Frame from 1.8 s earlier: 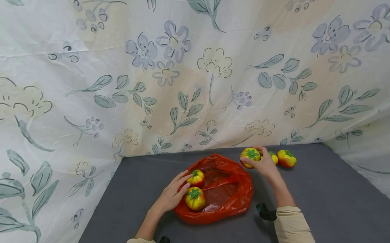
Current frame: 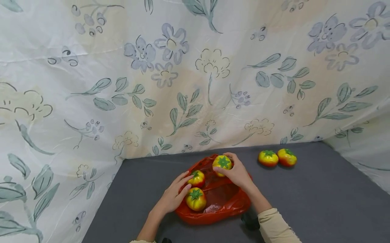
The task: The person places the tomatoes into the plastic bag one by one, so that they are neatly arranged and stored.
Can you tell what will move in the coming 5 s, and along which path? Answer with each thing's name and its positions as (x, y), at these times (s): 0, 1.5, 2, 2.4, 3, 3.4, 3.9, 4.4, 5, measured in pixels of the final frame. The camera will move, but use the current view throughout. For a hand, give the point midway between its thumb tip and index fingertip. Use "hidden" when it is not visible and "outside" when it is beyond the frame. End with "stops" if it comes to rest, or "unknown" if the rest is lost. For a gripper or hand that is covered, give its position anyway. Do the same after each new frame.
yellow-red tomato with green stem: (222, 165) (218, 174) (215, 176) stops
right hand: (221, 161) (218, 170) (217, 172) (217, 172) (216, 173) (218, 169) (224, 156) (247, 143) (270, 137)

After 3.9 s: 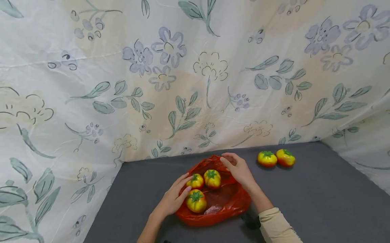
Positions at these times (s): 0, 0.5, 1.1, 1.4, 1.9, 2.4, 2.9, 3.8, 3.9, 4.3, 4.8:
right hand: (222, 158) (245, 145) (269, 139) (278, 138) (294, 141) (301, 145) (306, 150) (293, 154) (292, 154) (295, 152) (294, 149)

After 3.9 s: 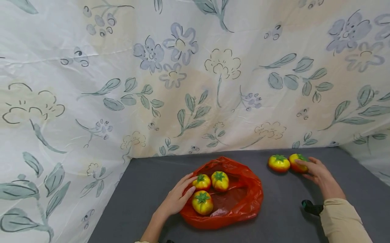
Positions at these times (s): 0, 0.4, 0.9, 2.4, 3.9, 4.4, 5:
yellow-red tomato with green stem: (299, 163) (301, 162) (305, 159) (267, 157) (230, 189) (224, 196) (221, 200)
right hand: (307, 159) (310, 157) (310, 153) (271, 152) (232, 184) (226, 191) (221, 196)

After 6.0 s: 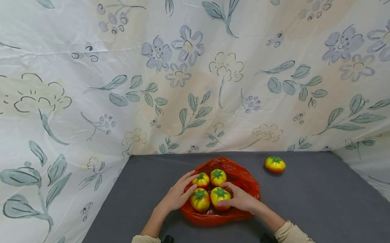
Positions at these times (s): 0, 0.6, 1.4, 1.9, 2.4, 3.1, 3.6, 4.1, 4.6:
right hand: (220, 195) (225, 187) (251, 167) (273, 156) (290, 154) (299, 155) (299, 157) (293, 160) (287, 161)

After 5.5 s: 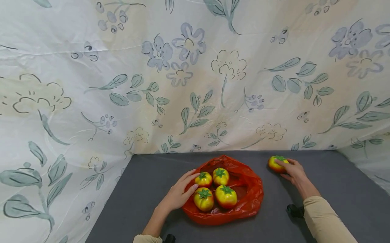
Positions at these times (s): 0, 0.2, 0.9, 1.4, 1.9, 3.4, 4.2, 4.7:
yellow-red tomato with green stem: (278, 164) (280, 164) (280, 163) (282, 161) (281, 158) (257, 154) (241, 172) (238, 177)
right hand: (286, 160) (286, 159) (286, 160) (291, 159) (290, 156) (263, 150) (243, 168) (241, 174)

